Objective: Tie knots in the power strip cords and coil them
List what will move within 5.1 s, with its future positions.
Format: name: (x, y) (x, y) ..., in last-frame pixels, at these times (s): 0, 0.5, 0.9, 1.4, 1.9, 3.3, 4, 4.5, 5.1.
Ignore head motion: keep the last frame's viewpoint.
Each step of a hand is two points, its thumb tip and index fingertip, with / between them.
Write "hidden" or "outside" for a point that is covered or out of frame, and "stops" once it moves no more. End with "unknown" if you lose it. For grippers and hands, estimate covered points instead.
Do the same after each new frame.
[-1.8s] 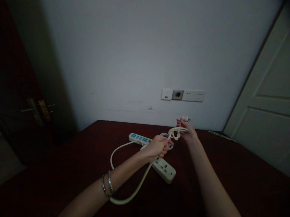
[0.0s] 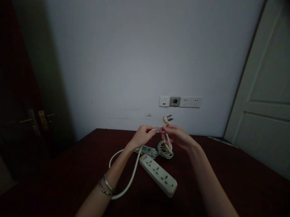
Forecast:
left hand: (157, 130)/(155, 137) (140, 127)/(140, 133) (125, 144)/(121, 147) (120, 163)/(125, 155) (129, 123)/(132, 124) (156, 142)/(160, 144) (149, 135)/(149, 138) (150, 132)/(153, 137) (148, 124)/(148, 129)
right hand: (161, 127)/(161, 132) (164, 126)/(164, 129) (175, 116)/(176, 119) (188, 115)/(188, 118) (180, 124)/(184, 128) (178, 129)/(179, 133) (163, 138)/(163, 143) (165, 134)/(165, 139) (156, 141)/(155, 143)

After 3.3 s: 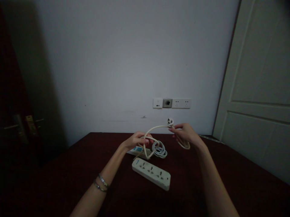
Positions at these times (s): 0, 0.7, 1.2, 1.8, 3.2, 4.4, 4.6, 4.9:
left hand: (149, 142)/(152, 143) (142, 135)/(143, 139) (143, 132)/(146, 137) (141, 125)/(141, 130) (142, 127)/(145, 129) (149, 136)/(149, 137) (149, 135)/(149, 137) (149, 136)/(149, 140)
right hand: (169, 129)/(170, 132) (156, 137)/(156, 142) (158, 133)/(158, 139) (149, 141)/(148, 143) (149, 134)/(149, 130) (155, 134)/(154, 130) (154, 134)/(154, 130) (148, 137)/(147, 133)

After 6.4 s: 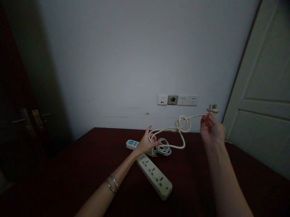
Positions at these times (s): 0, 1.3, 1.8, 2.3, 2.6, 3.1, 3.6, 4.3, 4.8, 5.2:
cream power strip with cord and plug: (154, 175) (143, 183) (143, 182) (142, 182) (141, 184) (140, 185) (142, 184) (143, 186) (142, 188) (142, 188)
left hand: (160, 143)/(151, 126) (156, 155)/(151, 162) (154, 153)/(150, 161) (152, 149)/(150, 156) (151, 147)/(151, 156) (147, 146)/(147, 153) (153, 154)/(152, 154) (150, 156)/(153, 154) (152, 153)/(149, 150) (149, 149)/(144, 138)

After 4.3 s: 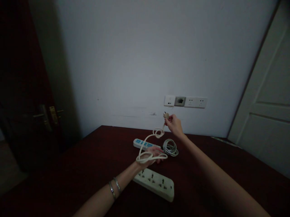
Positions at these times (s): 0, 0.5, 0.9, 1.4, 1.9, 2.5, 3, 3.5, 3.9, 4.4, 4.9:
left hand: (159, 155)/(163, 153) (162, 152)/(157, 149) (158, 148)/(152, 138) (159, 147)/(161, 145) (161, 150)/(163, 150) (161, 151)/(164, 150) (160, 148)/(161, 149) (162, 153)/(164, 153) (161, 151)/(163, 151) (162, 151)/(165, 153) (168, 160)/(167, 167)
right hand: (164, 117)/(168, 119) (181, 126)/(184, 127) (180, 144)/(182, 143) (170, 160)/(171, 158) (163, 147)/(167, 146) (160, 147)/(160, 149) (159, 147)/(156, 145) (160, 146)/(159, 148) (166, 142)/(160, 147) (159, 140)/(156, 137) (158, 135)/(159, 132)

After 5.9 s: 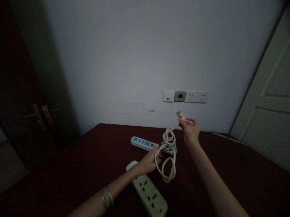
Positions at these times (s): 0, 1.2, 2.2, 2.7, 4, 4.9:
left hand: (161, 163)/(164, 150) (156, 153)/(159, 153) (153, 150)/(156, 152) (159, 148)/(161, 142) (161, 144)/(161, 144) (136, 188)/(145, 156)
right hand: (178, 120)/(186, 121) (197, 112)/(214, 109) (191, 118)/(197, 117) (182, 116)/(185, 116) (186, 116)/(190, 113) (174, 109)/(178, 106)

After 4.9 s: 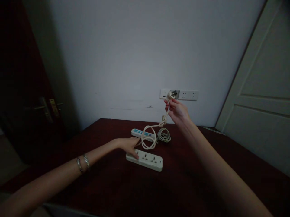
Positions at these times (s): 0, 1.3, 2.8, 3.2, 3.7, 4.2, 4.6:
cream power strip with cord and plug: (145, 160) (152, 129) (149, 113) (152, 115) (169, 156) (162, 152) (158, 160)
right hand: (168, 101)/(171, 99) (193, 97)/(197, 97) (202, 127)/(202, 125) (185, 137)/(187, 135) (163, 122)/(164, 120) (159, 133)/(155, 131) (153, 146)/(150, 145)

